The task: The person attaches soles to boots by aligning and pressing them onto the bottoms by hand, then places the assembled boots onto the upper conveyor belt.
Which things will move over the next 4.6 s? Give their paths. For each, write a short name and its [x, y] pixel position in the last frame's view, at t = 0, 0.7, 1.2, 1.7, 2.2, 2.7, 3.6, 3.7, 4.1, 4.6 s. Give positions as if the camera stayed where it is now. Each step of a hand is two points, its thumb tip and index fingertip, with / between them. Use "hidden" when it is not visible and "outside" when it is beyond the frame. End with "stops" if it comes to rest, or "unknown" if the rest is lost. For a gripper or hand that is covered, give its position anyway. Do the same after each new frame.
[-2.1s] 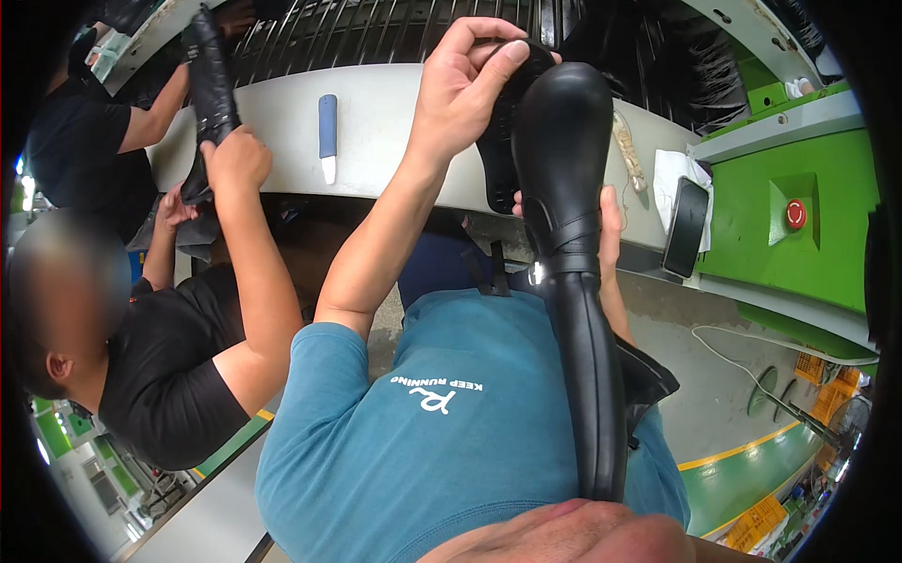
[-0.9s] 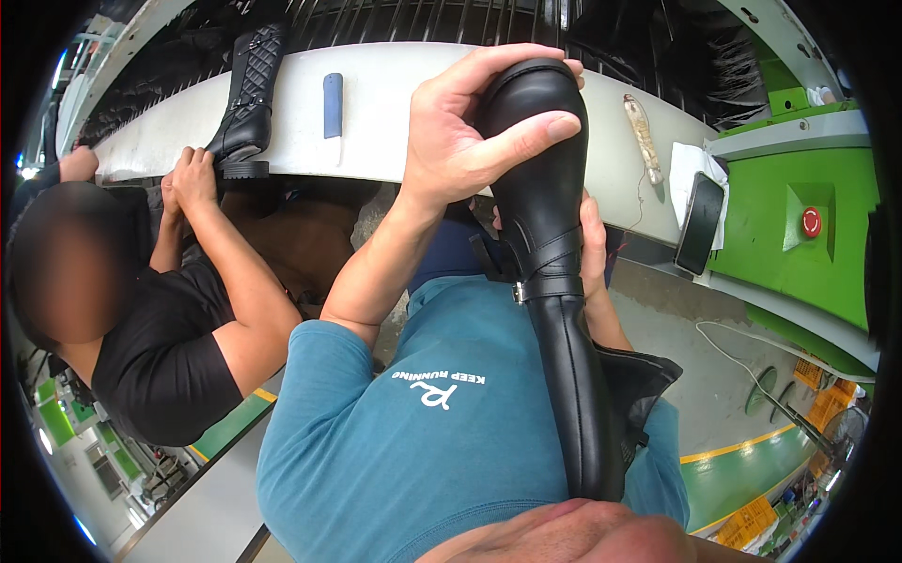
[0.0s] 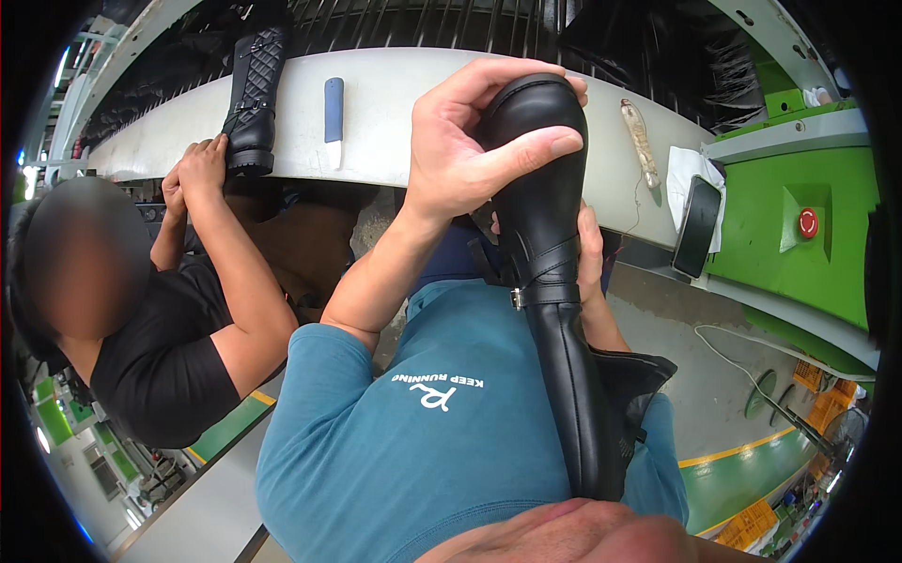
black quilted tall boot: [554, 281] [554, 302] [558, 289] [599, 291] [594, 288] [590, 275] [594, 271] [609, 262] [599, 120] [536, 125]
black rubber sole: [528, 82] [543, 110] [493, 92] [557, 159] [553, 164] [557, 152] [557, 150] [553, 148] [536, 251] [538, 210]
left hand: [568, 140]/[559, 71] [586, 185]/[575, 115] [527, 163]/[510, 79] [516, 232]/[519, 137] [509, 210]/[517, 151] [503, 154]/[513, 157] [523, 192]/[526, 148] [520, 188]/[522, 142] [463, 254]/[472, 169] [497, 228]/[487, 176]
right hand: [591, 201]/[515, 195] [602, 218]/[531, 182] [548, 228]/[575, 191] [631, 220]/[645, 188] [630, 217]/[638, 185] [621, 210]/[607, 172] [626, 199]/[614, 164] [627, 196]/[617, 160] [629, 189]/[623, 179] [586, 174]/[601, 134]

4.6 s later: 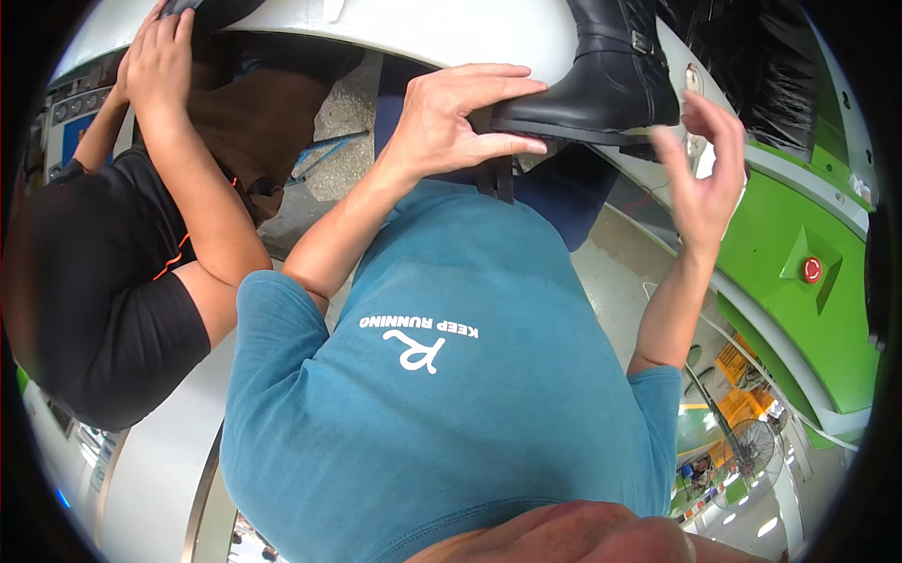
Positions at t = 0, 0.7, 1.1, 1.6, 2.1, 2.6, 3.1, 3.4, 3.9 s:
black quilted tall boot: [617, 49] [622, 67] [621, 64] [623, 70] [630, 74] [646, 85] [684, 98] [772, 133] [693, 6]
black rubber sole: [585, 137] [579, 143] [585, 136] [591, 128] [601, 124] [593, 156] [595, 179] [741, 190] [756, 117]
left hand: [526, 140]/[536, 78] [564, 155]/[582, 91] [571, 152]/[584, 92] [564, 131]/[585, 89] [591, 121]/[595, 79] [564, 151]/[586, 102] [543, 160]/[565, 98] [683, 194]/[752, 153] [698, 59]/outside
right hand: [654, 124]/[684, 94] [587, 154]/[603, 137] [592, 151]/[612, 123] [595, 140]/[634, 107] [605, 137]/[631, 118] [657, 101]/[666, 76] [696, 133]/[715, 110] [757, 143]/[798, 106] [786, 139]/[785, 91]

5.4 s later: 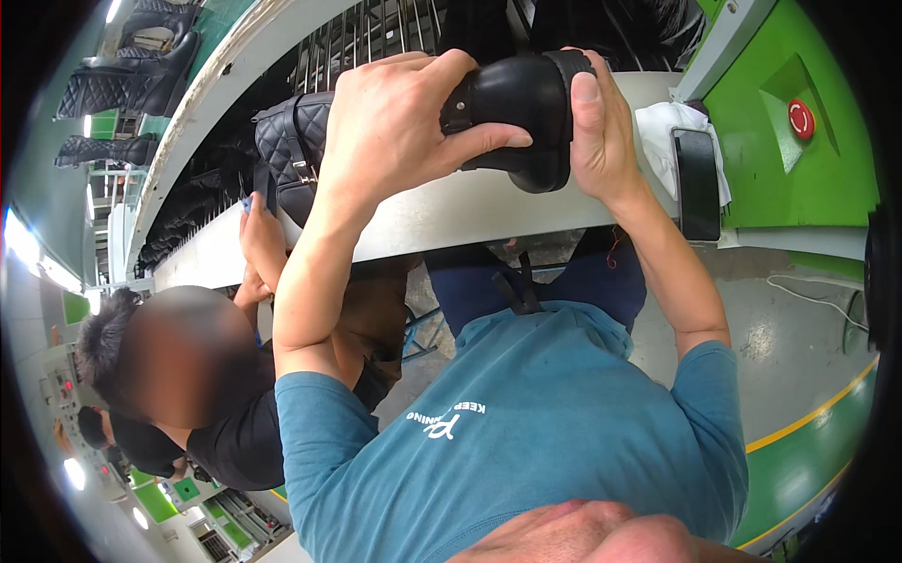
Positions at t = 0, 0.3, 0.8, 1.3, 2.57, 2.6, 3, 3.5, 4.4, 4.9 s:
black quilted tall boot: [451, 120] [416, 146] [403, 232] [387, 217] [434, 225] [436, 222] [444, 215] [432, 203] [456, 194] [444, 203]
black rubber sole: [571, 113] [547, 124] [560, 208] [493, 245] [462, 266] [462, 266] [471, 263] [480, 244] [451, 240] [449, 239]
left hand: [509, 145]/[459, 76] [486, 169]/[446, 96] [489, 262]/[457, 193] [410, 243]/[420, 203] [467, 270]/[421, 229] [469, 273]/[424, 229] [475, 274]/[434, 231] [498, 267]/[423, 213] [461, 244]/[427, 210] [464, 243]/[430, 213]
right hand: [576, 78]/[555, 65] [538, 120]/[537, 76] [563, 240]/[555, 170] [496, 278]/[473, 164] [480, 256]/[484, 250] [480, 254]/[480, 237] [487, 256]/[467, 190] [473, 249]/[408, 190] [474, 239]/[461, 225] [472, 240]/[459, 224]

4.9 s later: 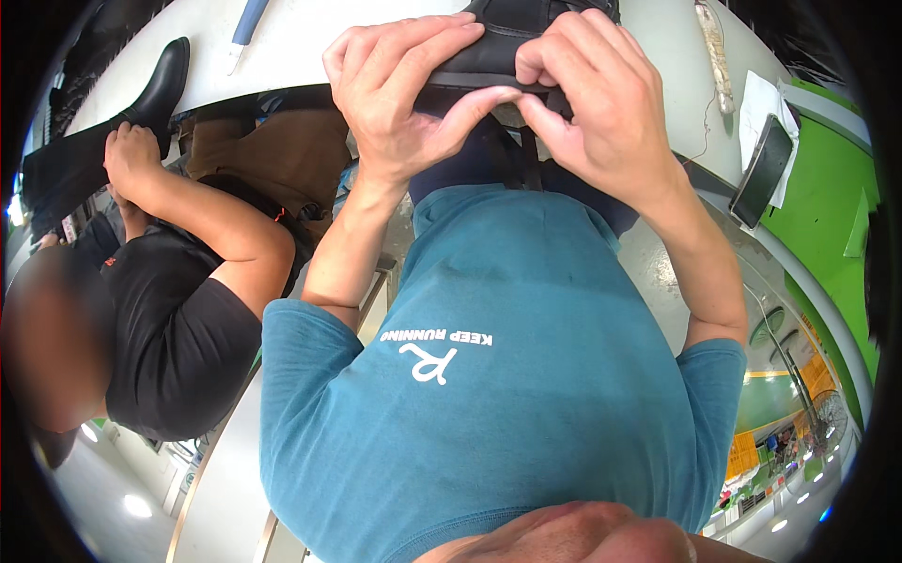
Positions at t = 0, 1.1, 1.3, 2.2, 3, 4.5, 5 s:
black quilted tall boot: [507, 28] outside outside outside outside hidden hidden
black rubber sole: [493, 82] [523, 105] [499, 111] [597, 93] [681, 14] hidden hidden
left hand: [507, 93]/[478, 33] [493, 107]/[444, 55] [458, 126]/[409, 46] [629, 152]/[580, 13] [540, 36]/[532, 14] unknown
right hand: [529, 96]/[533, 69] [560, 8]/outside [570, 10]/outside [678, 68]/[726, 26] [654, 38]/[660, 25] [628, 38]/[634, 35] [631, 44]/[636, 40]

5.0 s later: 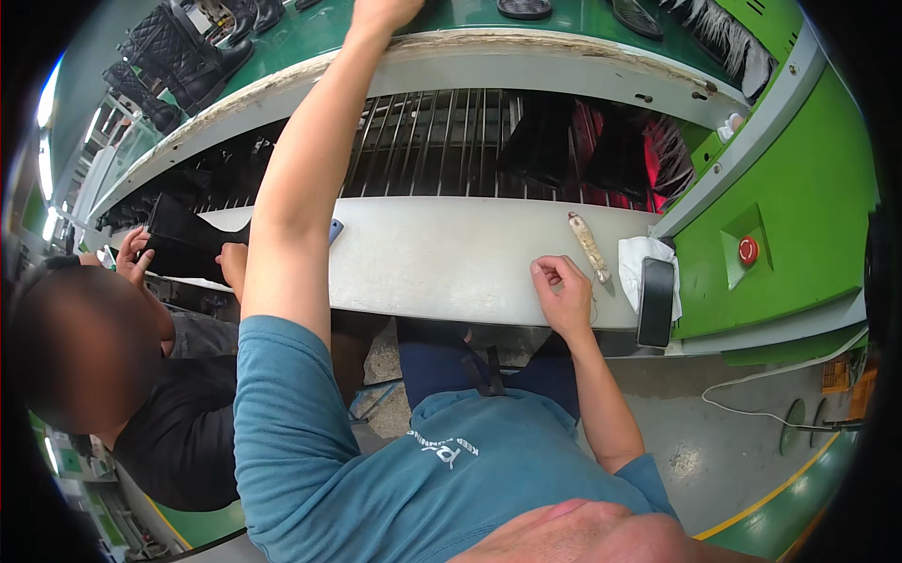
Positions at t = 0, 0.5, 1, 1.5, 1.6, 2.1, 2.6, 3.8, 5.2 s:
black leather tall boot: [538, 138] [538, 138] [538, 138] [538, 138] [538, 138] [517, 141] [476, 139] [551, 260] hidden
left hand: outside outside [407, 3]/[382, 2] [408, 6]/[385, 8] [407, 4]/[387, 11] [391, 2]/[374, 15] [394, 2]/[379, 16] [559, 193]/[563, 171] [481, 425]/[491, 414]
right hand: [535, 268]/[538, 264] [536, 264]/[540, 261] [540, 261]/[545, 257] [535, 224]/[543, 217] [537, 195]/[547, 183] [530, 170]/[539, 148] [499, 139]/[514, 148] [635, 221]/[583, 215] [517, 436]/[518, 426]

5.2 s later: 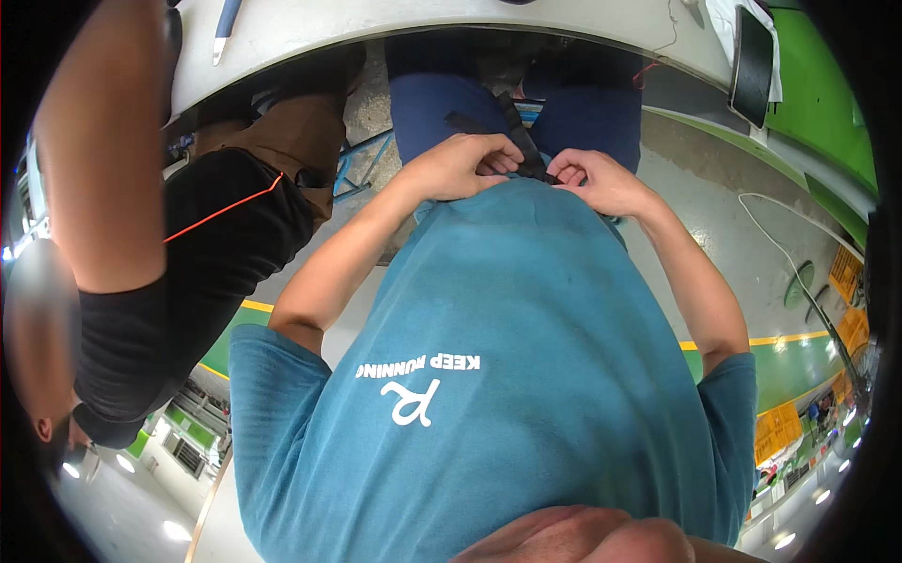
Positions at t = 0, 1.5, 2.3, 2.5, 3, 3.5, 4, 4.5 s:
left hand: [506, 177]/[518, 162] [499, 185]/[505, 174] [426, 253]/[418, 236] [423, 258]/[412, 237] [436, 200]/[435, 155] [494, 157]/[497, 154] [516, 171]/[515, 165] [503, 176]/[510, 168]
right hand: [554, 192]/[553, 178] [602, 226]/[593, 203] [586, 287]/[585, 281] [590, 292]/[589, 289] [587, 177]/[604, 215] [570, 180]/[576, 170] [555, 216]/[562, 218] [559, 180]/[555, 178]

